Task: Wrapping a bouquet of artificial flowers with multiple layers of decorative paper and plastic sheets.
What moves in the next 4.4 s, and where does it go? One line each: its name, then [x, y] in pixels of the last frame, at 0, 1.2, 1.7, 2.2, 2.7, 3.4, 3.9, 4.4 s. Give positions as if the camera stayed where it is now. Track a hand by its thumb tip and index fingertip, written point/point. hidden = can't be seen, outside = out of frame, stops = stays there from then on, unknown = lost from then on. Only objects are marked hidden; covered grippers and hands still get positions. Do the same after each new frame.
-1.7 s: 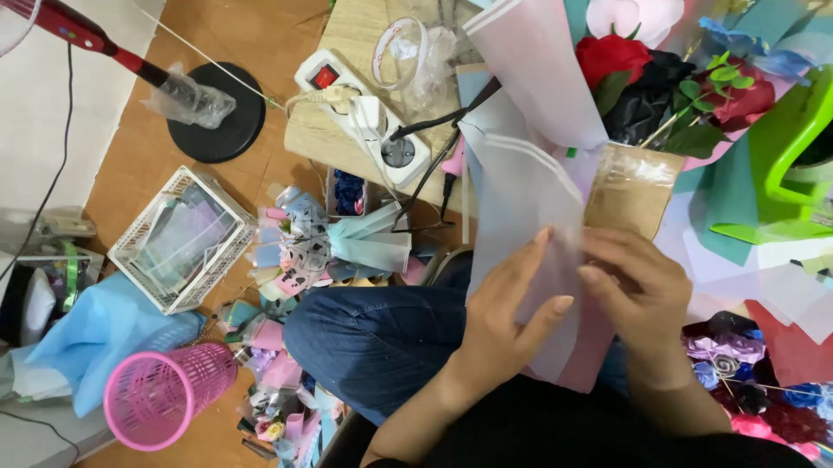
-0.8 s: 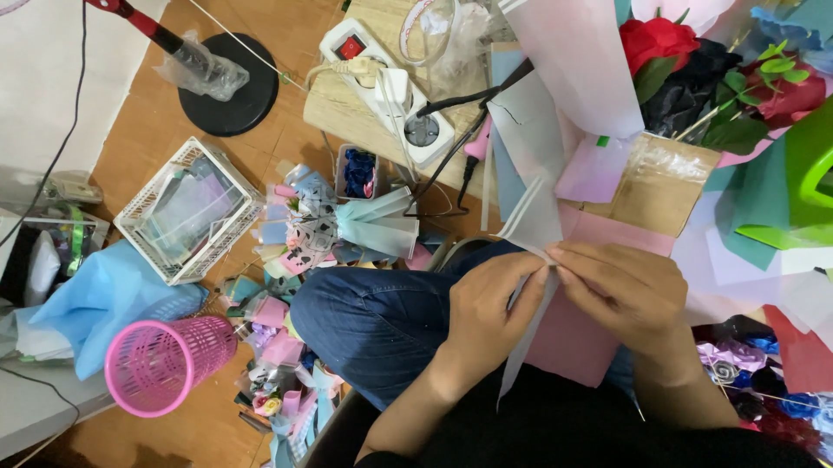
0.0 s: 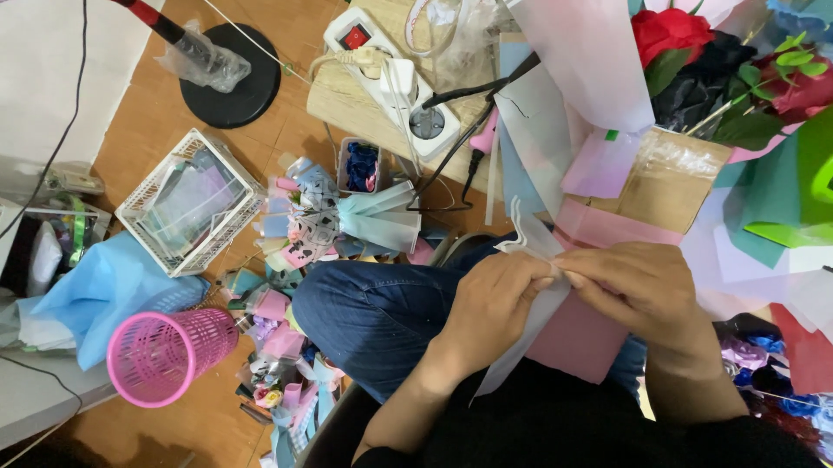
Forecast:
translucent white-lilac wrapping sheet: [540, 292] [527, 313] [524, 319] [512, 358] [546, 366] [538, 366] [538, 381] [547, 376]
white tape backing strip: hidden hidden hidden hidden hidden hidden [537, 320] [559, 307]
left hand: [546, 277]/[550, 279] [578, 313]/[536, 310] [533, 291]/[524, 292] [531, 316]/[516, 326] [527, 333]/[510, 338] [519, 325]/[516, 332] [525, 331]/[507, 347] [512, 336]/[500, 341]
right hand: [569, 275]/[561, 267] [565, 280]/[571, 298] [556, 284]/[554, 275] [547, 310]/[544, 304] [545, 324]/[565, 328] [543, 321]/[556, 311] [553, 314]/[582, 326] [582, 309]/[594, 316]

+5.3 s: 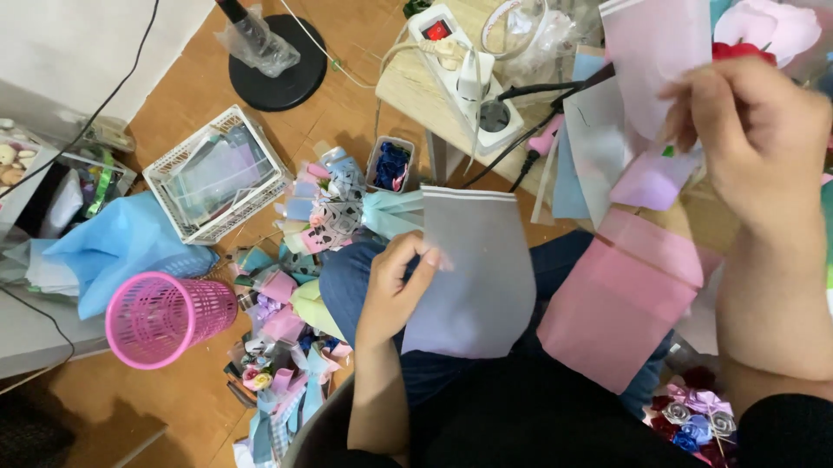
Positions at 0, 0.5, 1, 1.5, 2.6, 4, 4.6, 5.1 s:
translucent white-lilac wrapping sheet: [471, 273] [453, 254] [431, 231] [589, 274] [599, 210] [827, 205] [704, 209] [761, 189]
left hand: [437, 253]/[443, 270] [425, 254]/[423, 275] [388, 252]/[381, 212] [556, 292]/[490, 211] [599, 269]/[547, 208] [699, 261]/[693, 231] [656, 254]/[643, 220] [636, 255]/[634, 246]

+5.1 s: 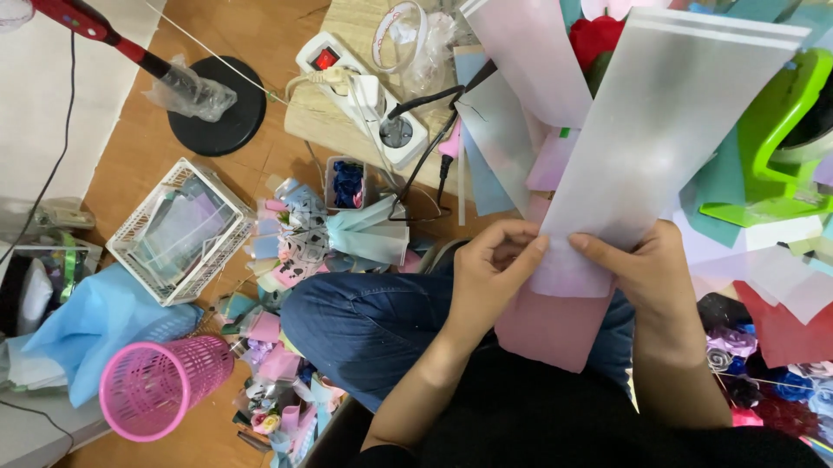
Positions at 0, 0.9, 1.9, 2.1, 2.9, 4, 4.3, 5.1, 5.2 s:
translucent white-lilac wrapping sheet: [651, 149] [667, 79] [716, 152] [776, 152] outside [762, 186] [743, 173] [712, 185] [699, 204]
left hand: [545, 243]/[544, 233] [528, 169]/[537, 131] [585, 224]/[589, 219] [617, 227]/[620, 220] [683, 229]/[681, 213] [596, 237]/[594, 220] [586, 246]/[589, 235] [561, 231]/[564, 223] [561, 230]/[565, 224]
right hand: [577, 238]/[585, 228] [623, 161]/[631, 140] [594, 232]/[606, 195] [627, 232]/[645, 200] [669, 241]/[698, 210] [619, 235]/[648, 206] [612, 240]/[641, 206] [583, 239]/[604, 209] [584, 240]/[603, 214]

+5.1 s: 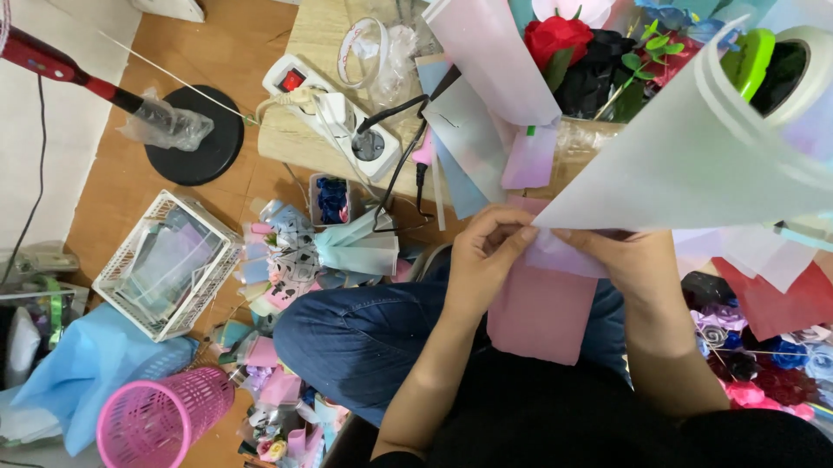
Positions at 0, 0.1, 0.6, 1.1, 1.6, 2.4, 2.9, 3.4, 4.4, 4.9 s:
translucent white-lilac wrapping sheet: [670, 169] [661, 188] [674, 140] [671, 138] [699, 215] [622, 145] [638, 156] [670, 144] [663, 135] [691, 158]
left hand: [534, 227]/[536, 219] [534, 226]/[537, 219] [537, 223]/[533, 213] [554, 239]/[539, 220] [538, 243]/[535, 226] [525, 242]/[520, 232] [527, 237]/[526, 227] [539, 224]/[534, 212] [540, 220]/[540, 202] [553, 233]/[546, 210]
right hand: [557, 232]/[574, 201] [560, 233]/[575, 206] [539, 224]/[557, 194] [551, 240]/[571, 197] [559, 242]/[568, 216] [537, 257]/[551, 205] [535, 246]/[548, 206] [547, 230]/[563, 206] [552, 222]/[568, 188] [556, 216]/[568, 197]

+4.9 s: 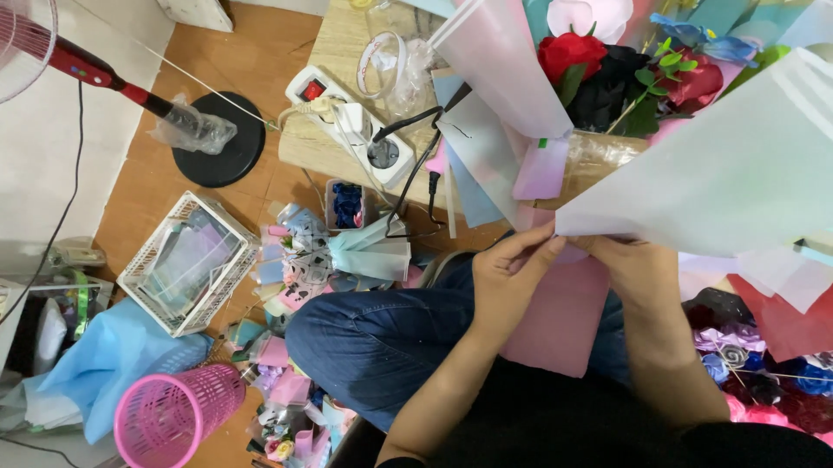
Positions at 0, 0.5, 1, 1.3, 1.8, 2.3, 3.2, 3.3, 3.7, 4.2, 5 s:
translucent white-lilac wrapping sheet: [703, 175] [655, 146] [703, 192] [747, 186] [808, 262] [813, 238] [757, 134] [754, 134] [758, 126] [735, 121] [706, 222]
artificial flower bouquet: [599, 161] [599, 161] [599, 161] [599, 161] [599, 161] [599, 161] [598, 163] [595, 162] [599, 158] [594, 153] [549, 212]
left hand: [563, 246]/[556, 224] [529, 235]/[522, 217] [547, 237]/[541, 218] [591, 238]/[586, 217] [632, 232]/[632, 220] [648, 252]/[656, 228] [570, 148]/[525, 141] [568, 147]/[524, 137] [568, 139]/[515, 128] [567, 195]/[518, 161] [523, 251]/[483, 207]
right hand: [567, 229]/[579, 211] [633, 236]/[686, 172] [590, 240]/[608, 187] [611, 230]/[632, 197] [618, 242]/[630, 219] [631, 260]/[647, 234] [619, 193]/[661, 155] [614, 195]/[653, 160] [619, 183]/[657, 160] [633, 175]/[655, 155] [572, 244]/[591, 216]

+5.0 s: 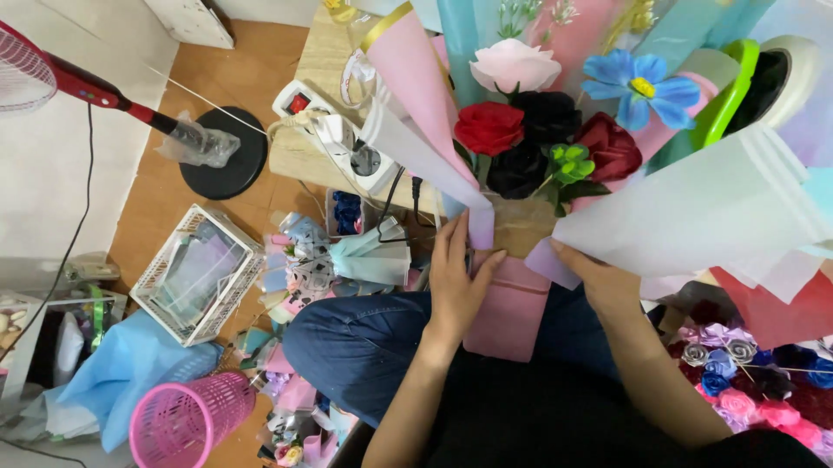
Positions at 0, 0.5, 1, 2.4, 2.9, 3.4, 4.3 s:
translucent white-lilac wrapping sheet: [683, 214] [674, 199] [669, 206] [672, 226] [667, 185] [674, 195] [674, 231]
artificial flower bouquet: [527, 211] [528, 200] [532, 195] [528, 185] [532, 186] stops
left hand: [503, 251]/[462, 209] [542, 237]/[452, 209] [553, 221]/[544, 223] [545, 212]/[539, 219] [544, 209]/[541, 219] [555, 212]/[562, 221] [574, 259]/[565, 225]
right hand: [554, 241]/[573, 213] [554, 239]/[575, 213] [556, 234]/[572, 209] [584, 234]/[600, 213] [584, 219]/[583, 225] [580, 227]/[579, 222] [566, 264]/[585, 238]

